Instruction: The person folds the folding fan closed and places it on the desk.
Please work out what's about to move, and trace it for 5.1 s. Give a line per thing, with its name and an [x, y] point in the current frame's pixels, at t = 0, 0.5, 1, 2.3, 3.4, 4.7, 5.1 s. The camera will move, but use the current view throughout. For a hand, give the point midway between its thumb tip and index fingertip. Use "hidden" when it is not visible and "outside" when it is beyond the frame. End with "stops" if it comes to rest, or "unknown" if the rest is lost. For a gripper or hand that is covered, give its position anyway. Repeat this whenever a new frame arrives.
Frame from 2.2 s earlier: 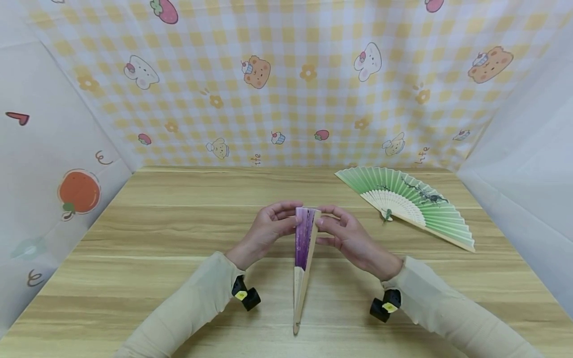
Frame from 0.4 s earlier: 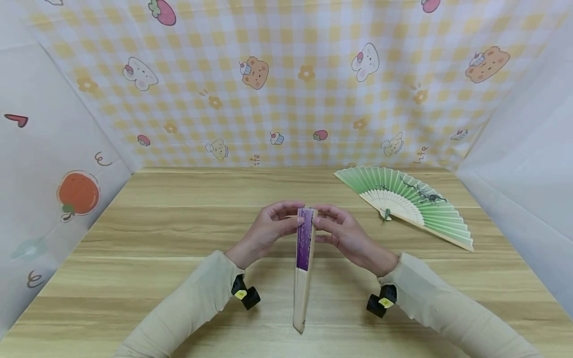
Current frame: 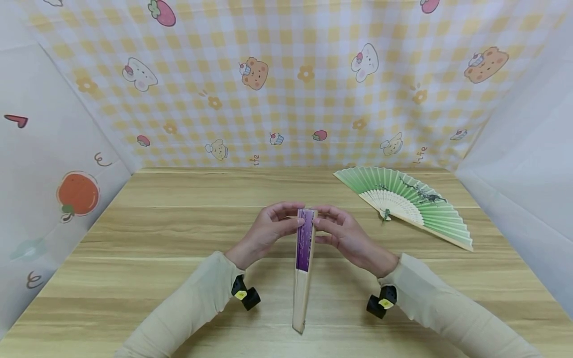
purple folding fan: [303, 267] [301, 268] [297, 268] [262, 255] [246, 237] stops
left hand: [300, 215] [298, 216] [294, 215] [254, 203] [238, 195] [240, 201] [240, 203]
right hand: [309, 217] [308, 217] [305, 217] [264, 203] [247, 196] [249, 201] [250, 201]

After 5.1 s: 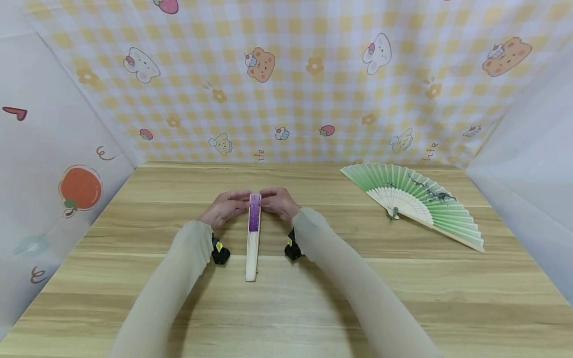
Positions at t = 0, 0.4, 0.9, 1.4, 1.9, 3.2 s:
left hand: [244, 200] [245, 200] [244, 195] [249, 188] [273, 192] [368, 206]
right hand: [255, 198] [256, 197] [259, 196] [269, 198] [302, 203] [428, 212]

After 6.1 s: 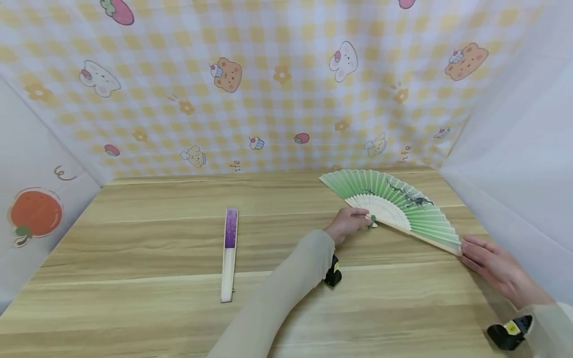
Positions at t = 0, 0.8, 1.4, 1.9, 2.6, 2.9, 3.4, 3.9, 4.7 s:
green folding fan: [389, 203] [391, 208] [387, 213] [383, 218] [383, 223] [384, 224] [385, 227] [384, 231] [383, 235]
left hand: [370, 219] [369, 225] [368, 232] [365, 240] [361, 245] [360, 246] [360, 250] [359, 254] [358, 259]

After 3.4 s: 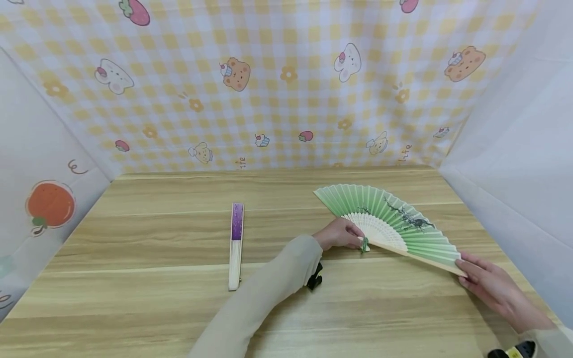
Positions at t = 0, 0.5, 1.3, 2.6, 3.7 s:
left hand: [362, 243] [361, 248] [360, 252] [316, 201] [317, 201]

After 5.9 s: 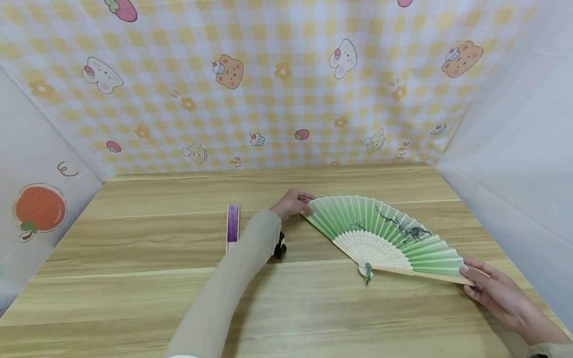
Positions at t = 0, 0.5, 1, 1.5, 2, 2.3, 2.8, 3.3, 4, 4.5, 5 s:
green folding fan: [381, 235] [378, 234] [376, 232] [373, 231] [369, 231] [364, 230] [357, 227] [347, 222] [329, 211] [318, 207] [315, 207]
left hand: [312, 206] [308, 207] [305, 210] [301, 211] [294, 214] [289, 216] [279, 216] [270, 216] [250, 209] [239, 209] [235, 209]

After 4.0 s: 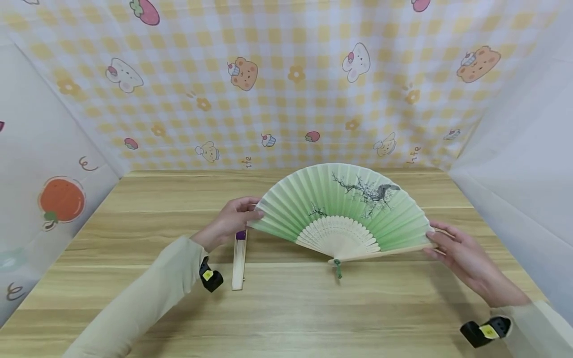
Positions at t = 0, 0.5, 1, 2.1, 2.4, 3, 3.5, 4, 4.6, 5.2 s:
green folding fan: [338, 213] [327, 209] [324, 207] [320, 207] [320, 205] [320, 205] [319, 204] [317, 203] [316, 199] [312, 198]
left hand: [261, 208] [250, 207] [246, 208] [241, 211] [239, 211] [238, 213] [236, 209] [234, 208] stops
right hand: [427, 231] [414, 224] [407, 226] [404, 218] [403, 217] [400, 215] [399, 213] [398, 211] [396, 208] [393, 207]

